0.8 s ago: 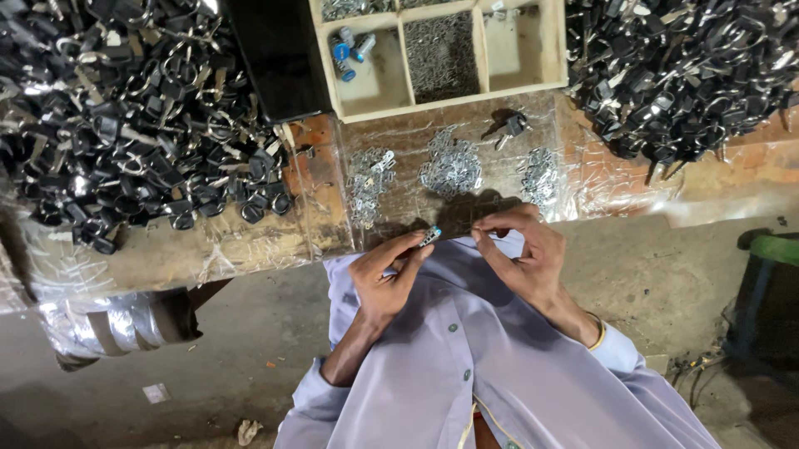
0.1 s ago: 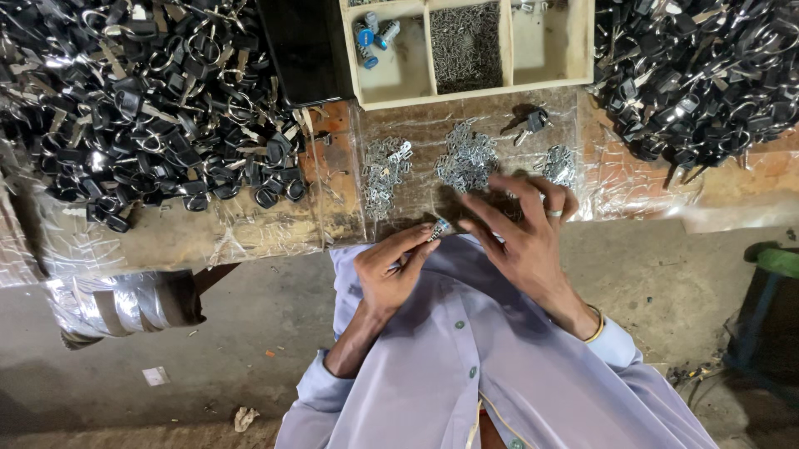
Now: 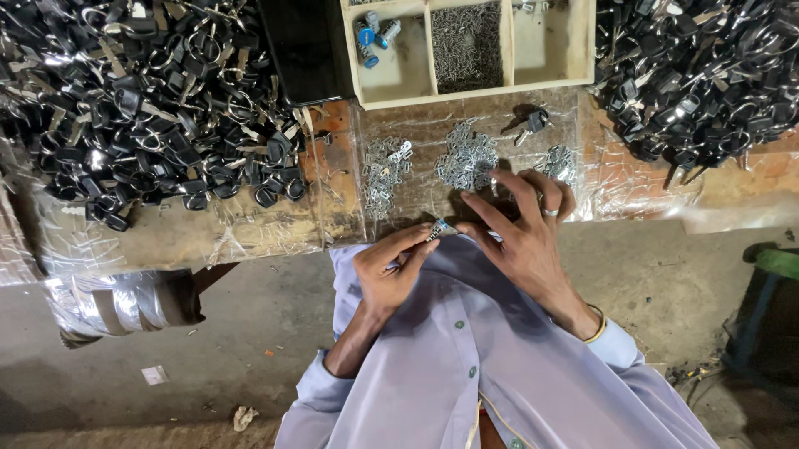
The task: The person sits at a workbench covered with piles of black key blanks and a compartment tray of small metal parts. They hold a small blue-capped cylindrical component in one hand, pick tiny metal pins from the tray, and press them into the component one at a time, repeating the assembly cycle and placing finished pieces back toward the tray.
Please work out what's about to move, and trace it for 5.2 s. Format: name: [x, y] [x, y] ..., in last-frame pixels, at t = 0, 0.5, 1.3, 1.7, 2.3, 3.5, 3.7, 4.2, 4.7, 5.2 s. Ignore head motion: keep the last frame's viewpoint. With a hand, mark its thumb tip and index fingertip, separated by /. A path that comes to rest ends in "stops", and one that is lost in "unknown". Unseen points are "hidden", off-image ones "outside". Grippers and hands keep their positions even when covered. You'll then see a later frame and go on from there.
blue-capped metal lock cylinder: [437, 231] [438, 229] [448, 234] [450, 236] [453, 232] [460, 227] [460, 228] [458, 229] [454, 233] [455, 236]
left hand: [430, 243]/[423, 229] [434, 244]/[423, 229] [443, 247]/[438, 234] [445, 249]/[440, 232] [446, 244]/[441, 228] [454, 242]/[449, 223] [454, 242]/[449, 223] [453, 243]/[448, 224] [452, 244]/[445, 226] [454, 245]/[444, 230]
right hand: [463, 234]/[469, 205] [489, 234]/[490, 226] [458, 242]/[470, 230] [488, 234]/[508, 219] [496, 169]/[500, 162] [490, 57]/[491, 53] [480, 59]/[484, 56] [505, 61]/[512, 57] [468, 231]/[457, 222] [463, 233]/[454, 223]

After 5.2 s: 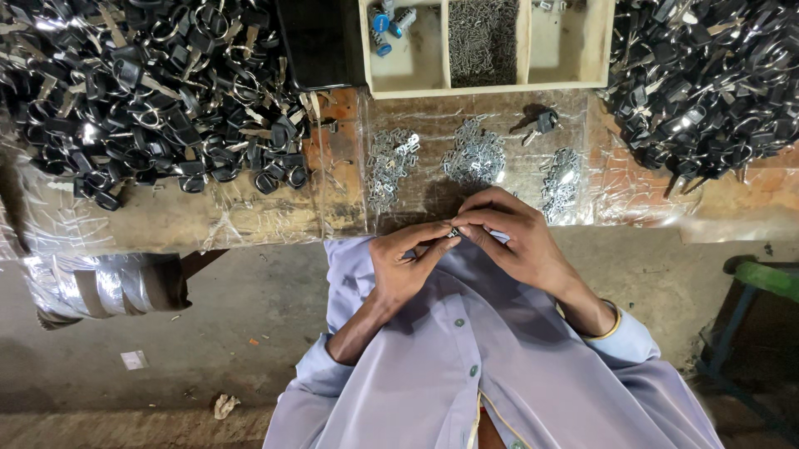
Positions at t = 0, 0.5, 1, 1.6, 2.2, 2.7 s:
blue-capped metal lock cylinder: [454, 232] [456, 224] [452, 226] [455, 225] [443, 223] [439, 223]
left hand: [452, 241]/[444, 225] [450, 240]/[442, 223] [447, 240]/[439, 223] [450, 239]/[444, 223] [436, 238]/[429, 223] [435, 238]/[427, 219]
right hand: [463, 229]/[455, 219] [519, 215]/[553, 185] [489, 239]/[492, 232] [472, 230]/[484, 223] [471, 223]/[475, 196] [471, 241]/[471, 235]

